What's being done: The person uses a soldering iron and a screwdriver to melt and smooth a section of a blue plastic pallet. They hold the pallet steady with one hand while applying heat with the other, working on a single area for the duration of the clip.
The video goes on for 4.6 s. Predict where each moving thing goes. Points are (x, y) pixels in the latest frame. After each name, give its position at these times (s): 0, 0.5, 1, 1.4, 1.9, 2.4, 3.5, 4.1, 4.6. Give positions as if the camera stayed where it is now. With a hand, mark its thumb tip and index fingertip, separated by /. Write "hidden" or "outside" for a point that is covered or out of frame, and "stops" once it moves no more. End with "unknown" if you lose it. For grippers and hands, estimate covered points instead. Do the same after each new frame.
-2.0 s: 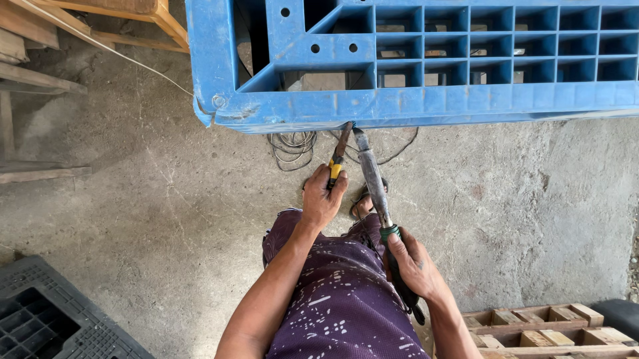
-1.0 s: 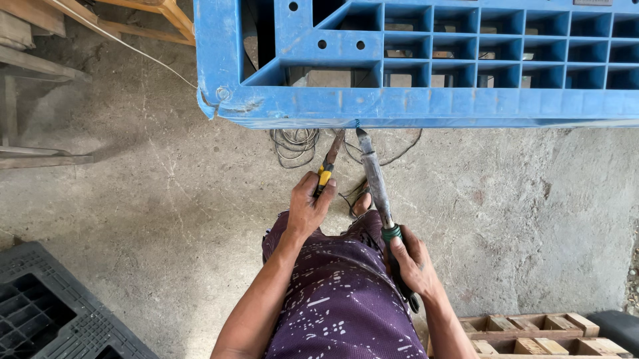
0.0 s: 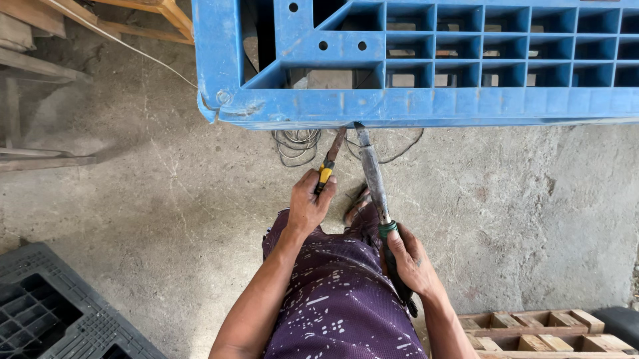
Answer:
soldering iron with green and black handle: (384, 215) (374, 213) (347, 230) (313, 217) (308, 209) (306, 208) (310, 210) stops
screwdriver with yellow and black handle: (327, 167) (326, 162) (313, 158) (304, 150) (305, 148) (303, 149) (305, 151) stops
left hand: (335, 180)/(329, 187) (330, 175)/(321, 183) (314, 172)/(304, 177) (305, 165)/(293, 172) (304, 163)/(293, 168) (302, 163)/(294, 169) (304, 165)/(295, 171) stops
right hand: (391, 232)/(382, 240) (378, 226)/(371, 236) (348, 251)/(337, 247) (312, 234)/(301, 227) (307, 225)/(293, 222) (308, 223)/(294, 217) (313, 227)/(294, 227) (311, 223)/(289, 224) (315, 230)/(294, 229)

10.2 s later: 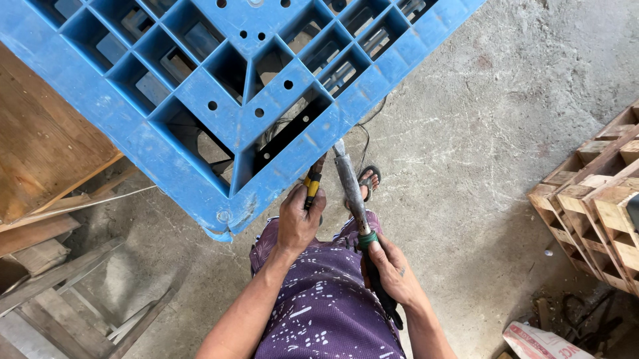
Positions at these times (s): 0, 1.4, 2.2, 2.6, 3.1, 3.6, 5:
soldering iron with green and black handle: (363, 227) (368, 227) (367, 227) (370, 227) (373, 226) (372, 227) (382, 223)
right hand: (373, 241)/(360, 248) (377, 241)/(368, 249) (375, 241)/(368, 250) (381, 240)/(368, 241) (384, 240)/(372, 248) (380, 243)/(374, 251) (391, 237)/(380, 244)

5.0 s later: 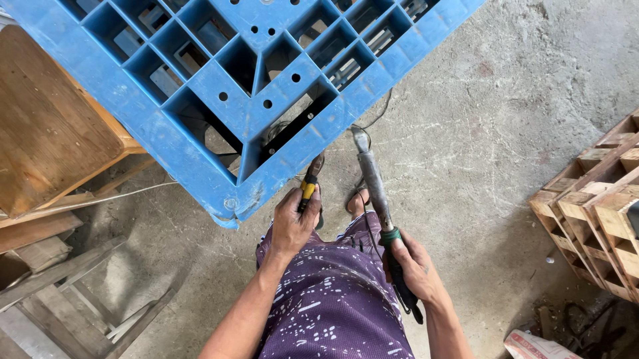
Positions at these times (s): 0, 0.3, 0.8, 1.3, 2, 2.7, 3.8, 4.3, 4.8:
soldering iron with green and black handle: (385, 223) (377, 220) (372, 218) (371, 222) (370, 221) (369, 221) (363, 225) stops
right hand: (394, 237)/(383, 244) (384, 235)/(378, 243) (379, 233)/(374, 242) (377, 236)/(373, 246) (378, 236)/(373, 244) (377, 233)/(366, 242) (368, 242)/(361, 238) (370, 236)/(366, 241) (370, 238)/(368, 249)

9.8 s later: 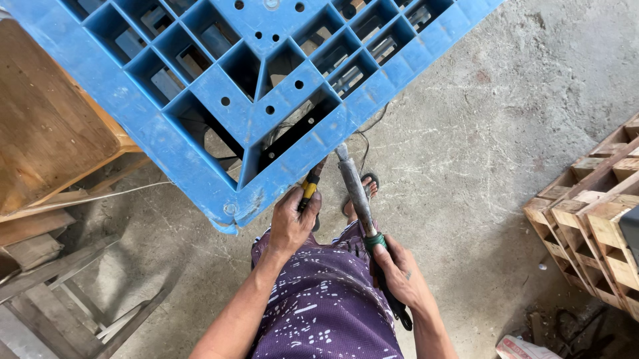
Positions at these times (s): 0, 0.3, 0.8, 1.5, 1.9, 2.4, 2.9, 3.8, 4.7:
soldering iron with green and black handle: (369, 229) (372, 231) (377, 230) (402, 195) (411, 178) stops
screwdriver with yellow and black handle: (312, 182) (313, 183) (313, 183) (325, 176) (338, 172) (339, 173) stops
left hand: (320, 198)/(312, 207) (321, 198)/(313, 206) (321, 198)/(315, 205) (335, 189)/(329, 195) (348, 185)/(343, 191) (353, 185)/(347, 192) stops
right hand: (376, 244)/(372, 255) (378, 245)/(374, 256) (383, 244)/(380, 254) (412, 211)/(415, 215) (423, 192)/(423, 195) (425, 185)/(422, 195) (423, 186)/(422, 200) stops

